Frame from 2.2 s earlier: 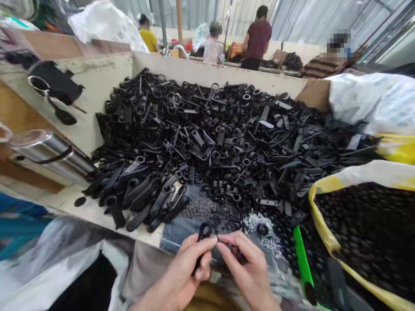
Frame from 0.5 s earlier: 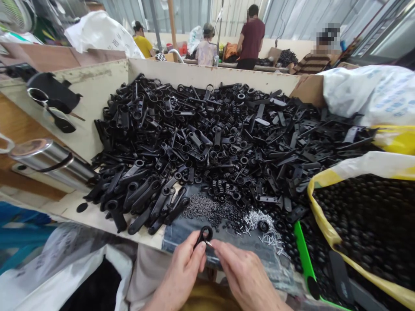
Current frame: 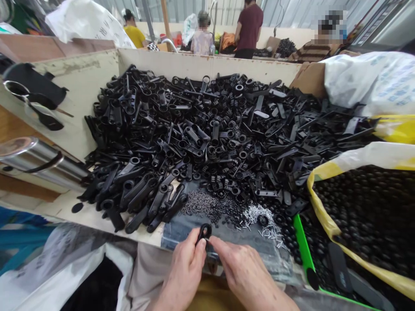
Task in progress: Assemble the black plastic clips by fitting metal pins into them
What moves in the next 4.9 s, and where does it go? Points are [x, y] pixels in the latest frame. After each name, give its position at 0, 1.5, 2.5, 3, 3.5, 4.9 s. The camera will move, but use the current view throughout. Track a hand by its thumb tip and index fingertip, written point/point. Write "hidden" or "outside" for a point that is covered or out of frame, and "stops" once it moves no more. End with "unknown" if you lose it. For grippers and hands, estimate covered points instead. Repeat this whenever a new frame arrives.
black plastic clip with ring end: [202, 237] [199, 236] [200, 214] [203, 219] [219, 231] [91, 223]
flat black plastic clip lever: hidden [249, 173] [206, 219] [203, 223] [216, 233] [91, 223]
left hand: [208, 241]/[207, 236] [207, 227]/[207, 226] [208, 219]/[210, 206] [208, 218]/[207, 209] [218, 238]/[224, 244] [103, 213]/[83, 206]

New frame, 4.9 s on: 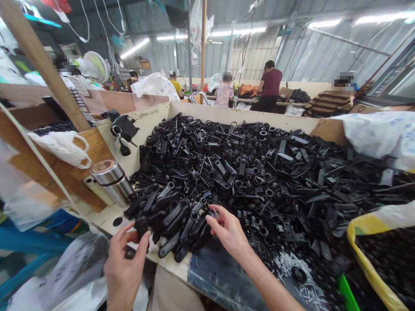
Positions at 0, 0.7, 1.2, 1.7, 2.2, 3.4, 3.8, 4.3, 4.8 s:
black plastic clip with ring end: hidden hidden hidden hidden hidden [254, 256] [251, 310] [237, 285] [237, 287]
small black plastic ring insert: hidden hidden hidden hidden hidden [268, 230] [261, 265] [241, 275] [242, 279]
left hand: [149, 228]/[134, 218] [167, 201]/[168, 195] [171, 209]/[174, 205] [174, 220]/[179, 213] [195, 225]/[201, 223] [244, 249]/[236, 246] [255, 298]/[266, 303] [242, 292]/[246, 275] [241, 296]/[241, 278]
right hand: [208, 214]/[206, 207] [201, 203]/[202, 197] [217, 198]/[216, 196] [203, 203]/[201, 202] [217, 201]/[216, 202] [273, 233]/[265, 236] [273, 279]/[273, 286] [251, 285]/[244, 267] [250, 290]/[243, 269]

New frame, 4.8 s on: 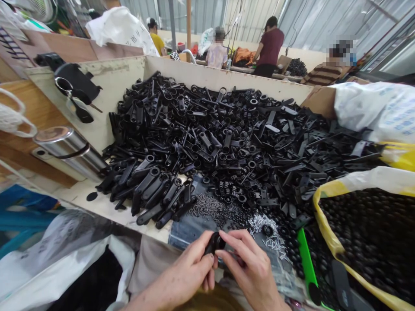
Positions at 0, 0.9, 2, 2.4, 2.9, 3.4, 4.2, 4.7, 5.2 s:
black plastic clip with ring end: [212, 247] [210, 240] [205, 245] [199, 227] [200, 227] [200, 227] [204, 233] [209, 242] [212, 241]
small black plastic ring insert: [217, 240] [214, 237] [211, 237] [204, 222] [204, 221] [205, 220] [208, 225] [214, 228] [215, 229]
left hand: [215, 253]/[217, 239] [223, 236]/[223, 242] [219, 253]/[214, 239] [201, 225]/[201, 231] [201, 217]/[207, 221] [216, 225]/[212, 232] [223, 231]/[215, 238] [227, 236]/[213, 242] [224, 256]/[223, 247]
right hand: [223, 248]/[218, 233] [220, 255]/[216, 233] [216, 236]/[208, 230] [237, 241]/[229, 242] [231, 229]/[226, 233] [230, 230]/[224, 233] [223, 236]/[219, 239] [228, 240]/[223, 238] [222, 241]/[217, 238]

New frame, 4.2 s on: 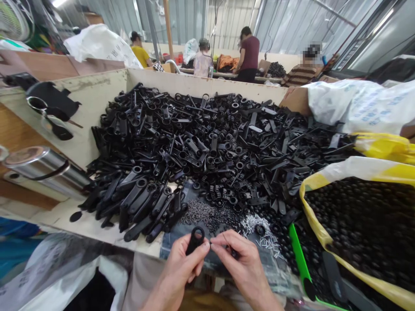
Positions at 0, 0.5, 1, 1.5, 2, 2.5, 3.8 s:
black plastic clip with ring end: [195, 242] [200, 250] [203, 250] [203, 242] [195, 241] [198, 241] [201, 229]
left hand: [212, 238]/[207, 246] [216, 242]/[205, 250] [215, 264]/[215, 254] [206, 248]/[202, 235] [201, 242]/[202, 241] [203, 244]/[202, 238] [206, 225]/[200, 223]
right hand: [214, 243]/[210, 246] [219, 246]/[213, 245] [214, 248]/[208, 246] [213, 250]/[203, 247] [221, 256]/[207, 248] [216, 252]/[202, 250] [257, 220]/[251, 215]

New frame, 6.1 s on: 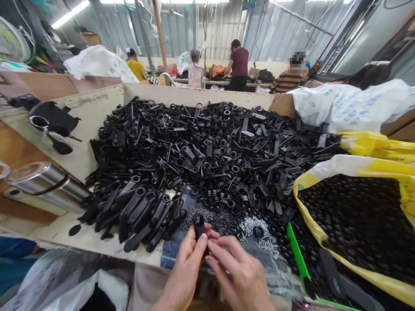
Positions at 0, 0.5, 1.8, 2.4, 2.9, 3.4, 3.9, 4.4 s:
black plastic clip with ring end: [200, 233] [217, 253] [212, 253] hidden hidden hidden hidden hidden
flat black plastic clip lever: [201, 238] [216, 255] [209, 257] hidden hidden hidden hidden hidden
small black plastic ring insert: [198, 220] [222, 242] [221, 236] hidden hidden hidden hidden hidden
small black plastic ring insert: hidden hidden hidden hidden hidden hidden [234, 191] [204, 246]
thin metal pin: hidden hidden [237, 232] hidden hidden hidden [250, 189] hidden
left hand: [208, 233]/[210, 226] [222, 256]/[226, 244] [213, 257]/[215, 268] [153, 224]/[155, 218] [183, 222]/[188, 223] [206, 172]/[200, 173] [211, 225]/[209, 231] [205, 236]/[209, 237]
right hand: [215, 253]/[206, 242] [219, 246]/[220, 253] [209, 245]/[207, 232] [178, 188]/[177, 179] [204, 165]/[206, 163] [226, 179]/[225, 184] [242, 187]/[237, 195] [209, 254]/[204, 251]

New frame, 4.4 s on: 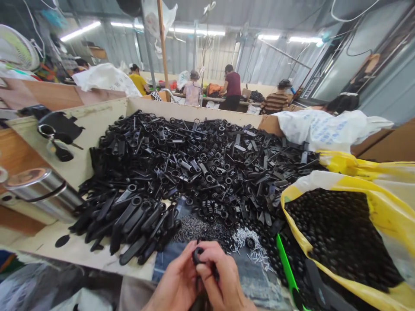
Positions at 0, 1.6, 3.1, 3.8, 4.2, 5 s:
black plastic clip with ring end: [198, 275] [206, 274] [194, 271] [199, 252] [198, 250] [185, 257]
small black plastic ring insert: [198, 255] [208, 267] [199, 259] [203, 247] [202, 246] [187, 242]
right hand: [202, 263]/[197, 259] [222, 274]/[208, 263] [204, 252]/[194, 250] [224, 255]/[219, 257] [214, 249]/[209, 252] [206, 249]/[202, 255]

